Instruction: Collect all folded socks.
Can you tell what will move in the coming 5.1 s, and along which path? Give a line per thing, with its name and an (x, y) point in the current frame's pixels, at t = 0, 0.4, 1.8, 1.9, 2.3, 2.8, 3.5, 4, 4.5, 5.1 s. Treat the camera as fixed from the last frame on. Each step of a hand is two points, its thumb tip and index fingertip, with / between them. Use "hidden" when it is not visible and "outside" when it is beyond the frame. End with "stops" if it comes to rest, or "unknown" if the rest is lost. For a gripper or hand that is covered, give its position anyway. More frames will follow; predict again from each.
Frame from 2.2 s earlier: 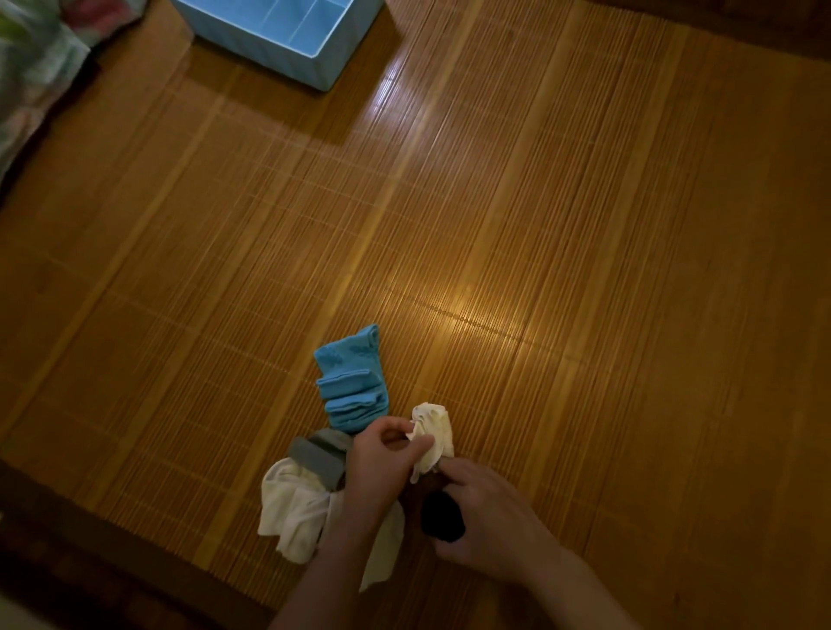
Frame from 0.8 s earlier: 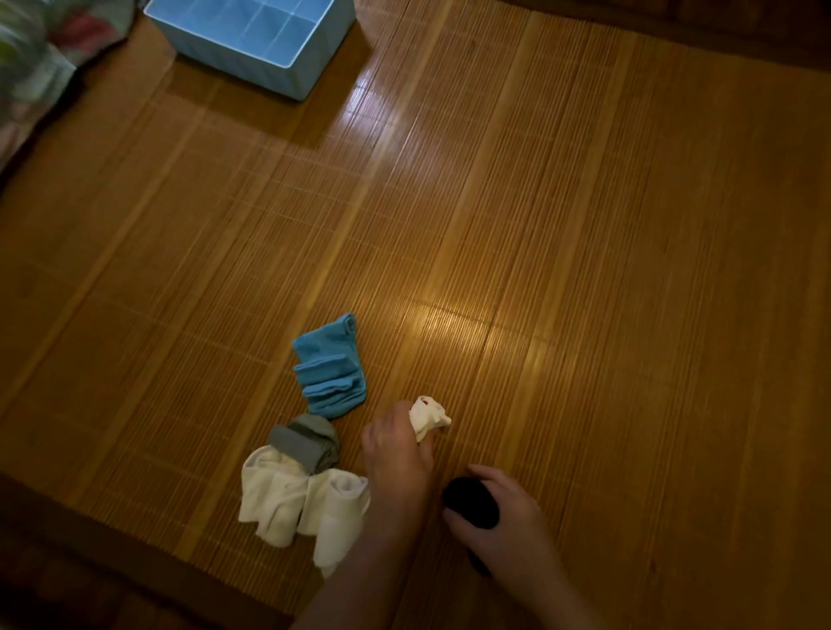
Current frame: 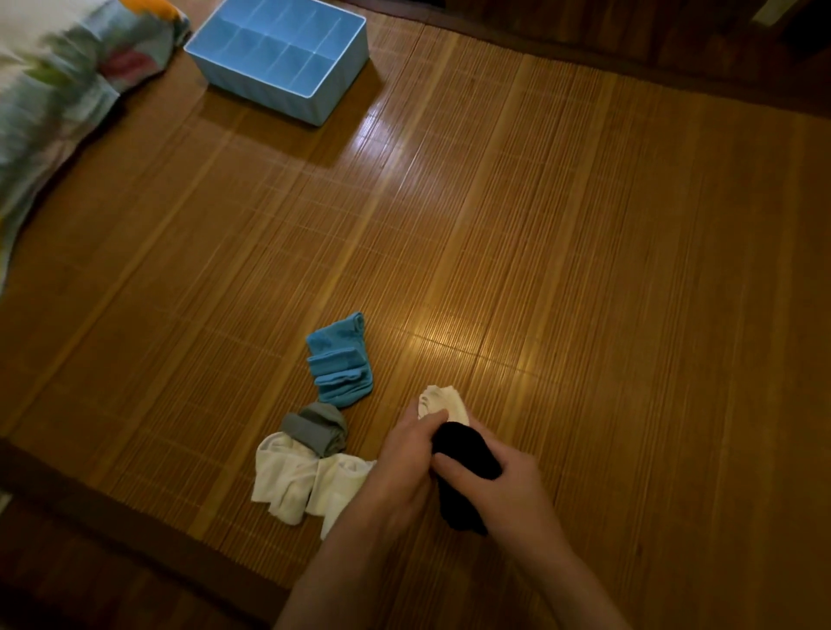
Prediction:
black folded socks: (464, 470) (493, 461) (478, 442) (480, 447) (447, 457) (395, 420) (376, 408) (355, 426) (320, 423) (320, 402)
small white socks with red mark: (441, 408) (471, 403) (451, 387) (444, 388) (415, 394) (344, 408) (240, 425) (223, 456) (270, 424) (251, 400)
gray folded socks: (316, 427) (316, 427) (316, 427) (316, 427) (316, 427) (316, 427) (316, 427) (316, 427) (308, 418) (295, 385)
left hand: (445, 412)/(453, 397) (457, 413)/(482, 406) (451, 399)/(469, 391) (447, 399)/(464, 390) (424, 398)/(439, 394) (355, 402)/(370, 405) (279, 412)/(271, 414) (258, 454)/(249, 445) (296, 427)/(291, 422) (292, 395)/(289, 385)
right hand: (430, 458)/(450, 403) (463, 441)/(476, 409) (437, 451)/(456, 386) (446, 454)/(455, 381) (417, 472)/(427, 391) (362, 415)/(365, 395) (341, 398)/(357, 395) (334, 439)/(342, 426) (301, 434)/(325, 411) (289, 405)/(306, 383)

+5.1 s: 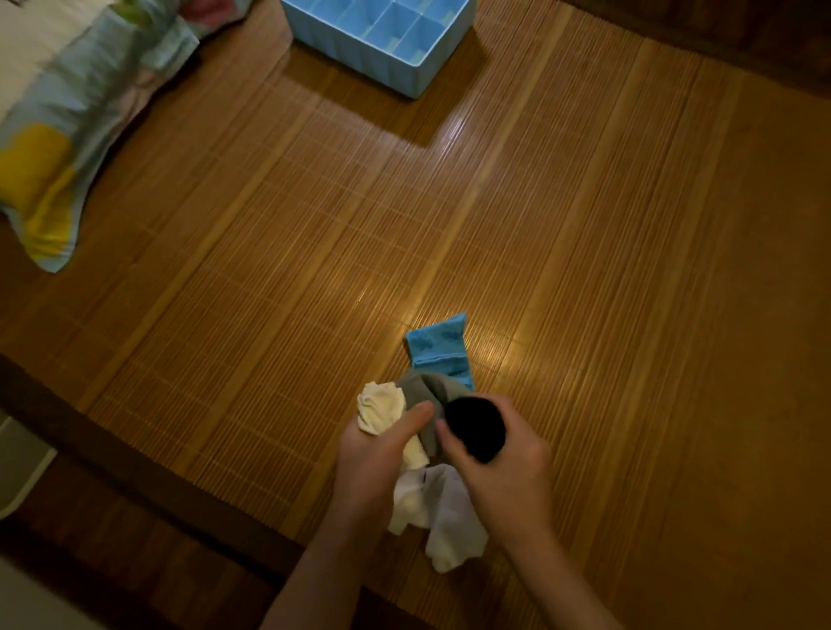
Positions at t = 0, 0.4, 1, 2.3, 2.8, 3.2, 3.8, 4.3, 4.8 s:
black folded socks: (475, 427) (503, 456) (613, 482) (701, 550) (721, 502) (740, 480) (757, 480) (801, 541) (823, 585)
small white socks with red mark: (384, 413) (433, 398) (480, 421) (576, 412) (592, 387) (586, 379) (633, 409) (654, 468) (624, 464)
gray folded socks: (430, 400) (483, 392) (552, 426) (641, 459) (646, 422) (654, 404) (691, 407) (760, 457) (761, 499)
left hand: (432, 412)/(422, 399) (468, 419)/(454, 400) (533, 430)/(526, 391) (628, 452)/(614, 420) (615, 420)/(624, 401) (607, 416)/(604, 426) (694, 427)/(675, 396) (695, 489)/(706, 452) (662, 473)/(660, 437)
right hand: (439, 427)/(457, 404) (469, 462)/(485, 422) (579, 433)/(561, 423) (714, 471)/(641, 441) (747, 428)/(680, 388) (689, 440)/(685, 387) (722, 450)/(691, 394) (760, 480)/(728, 441) (766, 525)/(713, 464)

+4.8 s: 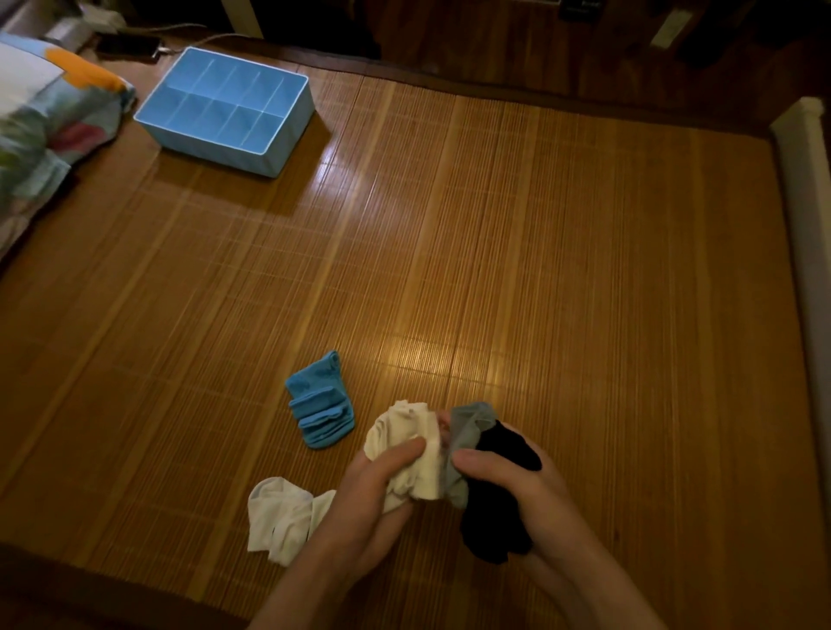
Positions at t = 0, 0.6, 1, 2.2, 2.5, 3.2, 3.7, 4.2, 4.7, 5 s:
black folded socks: (496, 496) (490, 525) (489, 534) (450, 486) (439, 474) (455, 442) (436, 420) (417, 424) (416, 430) (418, 440)
small white socks with red mark: (405, 446) (414, 449) (413, 429) (393, 418) (392, 410) (415, 417) (396, 398) (376, 401) (376, 407) (377, 416)
gray folded socks: (465, 444) (452, 465) (443, 479) (414, 440) (408, 432) (438, 407) (419, 388) (399, 391) (398, 398) (400, 407)
blue folded socks: (319, 401) (319, 401) (319, 401) (319, 401) (319, 401) (323, 389) (324, 378) (322, 372) (321, 369) (323, 365)
left hand: (427, 444)/(438, 417) (404, 443)/(454, 423) (436, 442)/(436, 423) (390, 433)/(433, 416) (391, 404)/(429, 416) (324, 443)/(320, 402) (318, 406)/(325, 377) (310, 426)/(314, 397) (321, 399)/(323, 370) (323, 386)/(327, 353)
right hand: (446, 461)/(438, 427) (442, 488)/(427, 440) (431, 506)/(417, 449) (403, 458)/(400, 410) (395, 450)/(397, 419) (433, 407)/(432, 404) (411, 384)/(413, 387) (390, 393)/(393, 392) (389, 400)/(393, 398) (389, 411)/(394, 410)

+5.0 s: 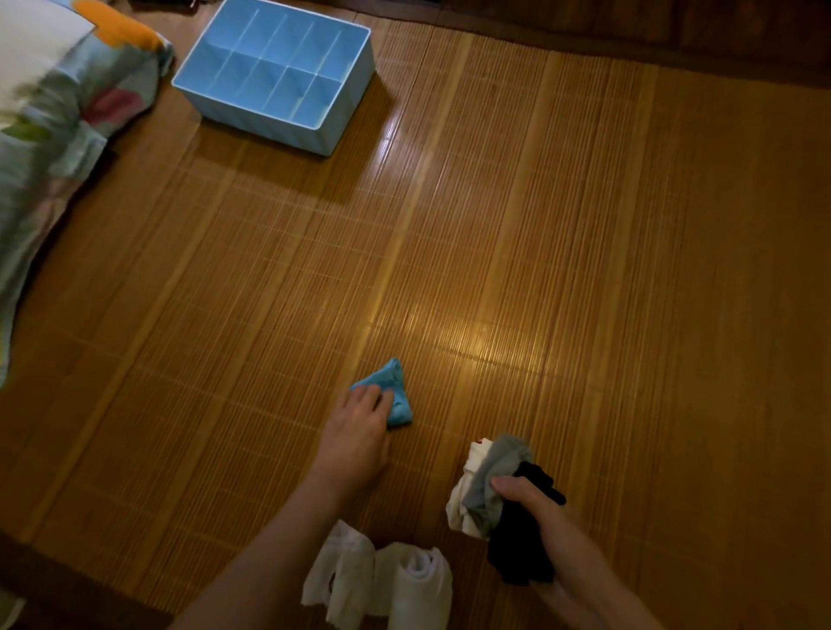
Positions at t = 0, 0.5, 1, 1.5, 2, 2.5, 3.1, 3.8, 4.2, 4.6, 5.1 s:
black folded socks: (522, 531) (525, 530) (524, 518) (521, 505) (535, 544) (521, 621) outside outside outside outside outside
small white socks with red mark: (466, 488) (467, 487) (467, 477) (466, 465) (476, 502) (457, 585) (476, 611) (481, 620) (472, 623) (472, 619) (480, 613)
gray folded socks: (495, 479) (497, 478) (497, 468) (495, 457) (505, 489) (485, 565) (502, 590) (507, 601) (498, 602) (498, 598) (505, 591)
blue folded socks: (387, 394) (387, 382) (384, 366) (381, 360) (302, 448) (272, 612) (334, 586) (309, 579) (314, 575) (366, 575) (326, 568)
white folded socks: (339, 574) (339, 574) (339, 574) (339, 574) (339, 574) (339, 574) (337, 565) (333, 564) (333, 563) (321, 556) (351, 572)
left hand: (387, 420)/(391, 378) (374, 396)/(381, 366) (372, 394)/(369, 342) (373, 378)/(357, 333) (321, 445)/(316, 426) (308, 615)/(278, 604) (362, 594)/(337, 583) (335, 578)/(311, 568) (333, 579)/(320, 571) (362, 603)/(352, 575) (356, 585)/(333, 546)
right hand: (488, 493)/(482, 474) (490, 490)/(485, 471) (490, 481)/(484, 465) (491, 468)/(485, 454) (504, 497)/(496, 477) (482, 578)/(476, 553) (500, 606)/(490, 577) (499, 611)/(492, 594) (490, 611)/(491, 604) (490, 604)/(486, 596) (498, 603)/(496, 600)

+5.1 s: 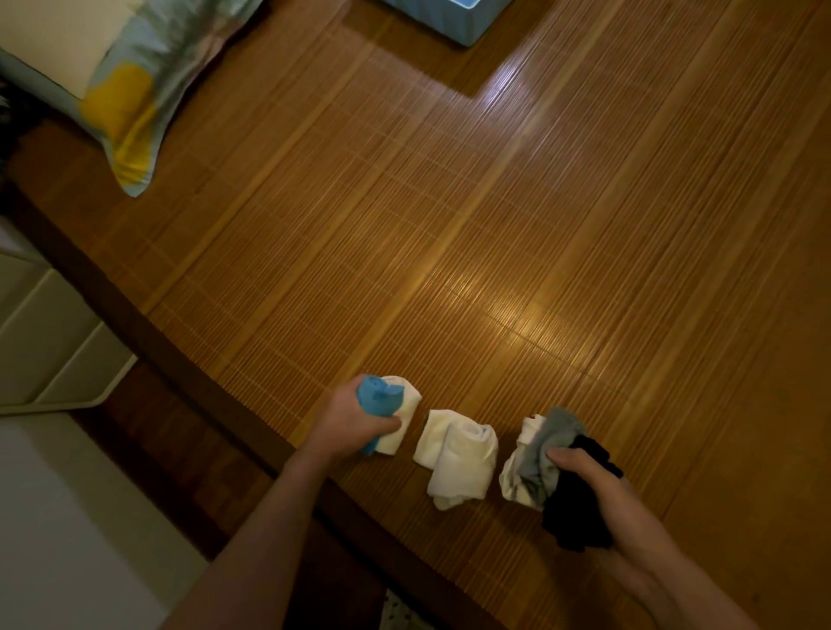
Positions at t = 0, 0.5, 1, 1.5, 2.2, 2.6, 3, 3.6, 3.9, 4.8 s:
black folded socks: (576, 501) (576, 491) (570, 488) (577, 496) (543, 530) (529, 530) (547, 526) (615, 564) (664, 584) outside
small white socks with red mark: (517, 462) (517, 453) (511, 449) (517, 455) (499, 492) (480, 484) (499, 475) (546, 495) (574, 503) (717, 556)
gray folded socks: (547, 452) (546, 443) (539, 438) (547, 447) (519, 482) (502, 483) (517, 481) (572, 507) (608, 519) (785, 585)
blue folded socks: (379, 400) (366, 392) (411, 410) (392, 403) (370, 470) (412, 473) (428, 472) (470, 480) (488, 490) (522, 482)
white folded socks: (400, 410) (391, 412) (392, 387) (379, 389) (408, 476) (444, 483) (462, 485) (494, 514) (517, 526) (570, 510)
thick white rolled socks: (458, 457) (458, 457) (458, 457) (458, 457) (458, 457) (458, 457) (470, 427) (512, 432) (524, 433) (594, 413)
left hand: (399, 424)/(387, 389) (386, 407)/(371, 385) (414, 437)/(391, 396) (401, 428)/(358, 387) (415, 495)/(404, 452) (448, 498)/(437, 463) (467, 504)/(457, 444) (500, 532)/(500, 432) (526, 558)/(520, 473) (604, 561)/(573, 456)
right hand: (539, 455)/(533, 461) (541, 444)/(530, 441) (537, 443)/(526, 442) (542, 449)/(532, 444) (507, 488)/(514, 483) (493, 494)/(489, 481) (508, 490)/(498, 479) (573, 539)/(558, 518) (612, 556)/(588, 526) outside/(737, 576)

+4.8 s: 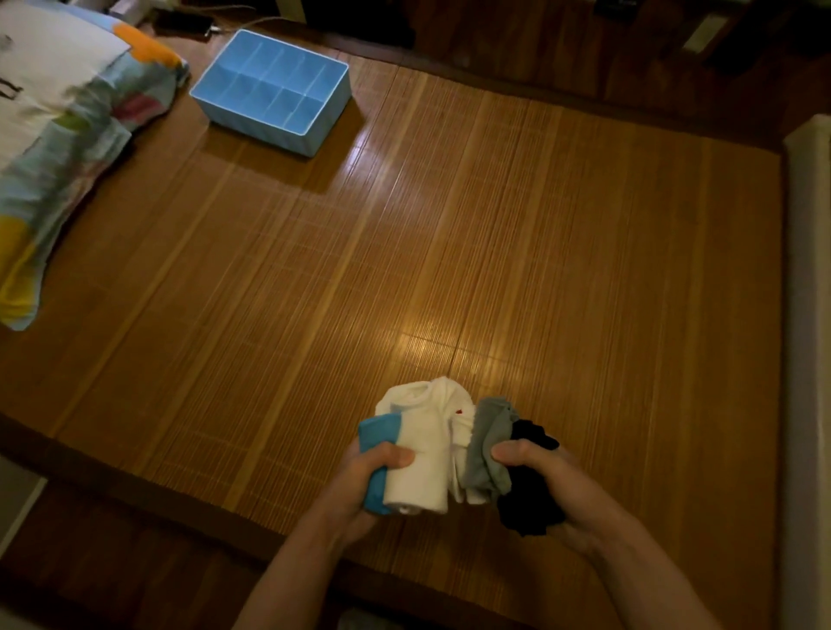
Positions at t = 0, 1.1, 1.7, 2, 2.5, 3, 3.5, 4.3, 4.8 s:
black folded socks: (528, 486) outside hidden hidden hidden outside outside outside outside
small white socks with red mark: (461, 444) outside hidden hidden hidden outside outside outside outside
gray folded socks: (490, 446) outside hidden hidden hidden outside outside outside outside
blue folded socks: (378, 449) (737, 531) hidden hidden hidden outside outside outside outside
white folded socks: (419, 461) outside hidden hidden hidden outside outside outside outside
thick white rolled socks: (415, 395) hidden hidden hidden hidden hidden outside outside outside
left hand: (417, 472)/(416, 427) outside/(744, 452) unknown
right hand: (492, 466)/(481, 453) outside unknown

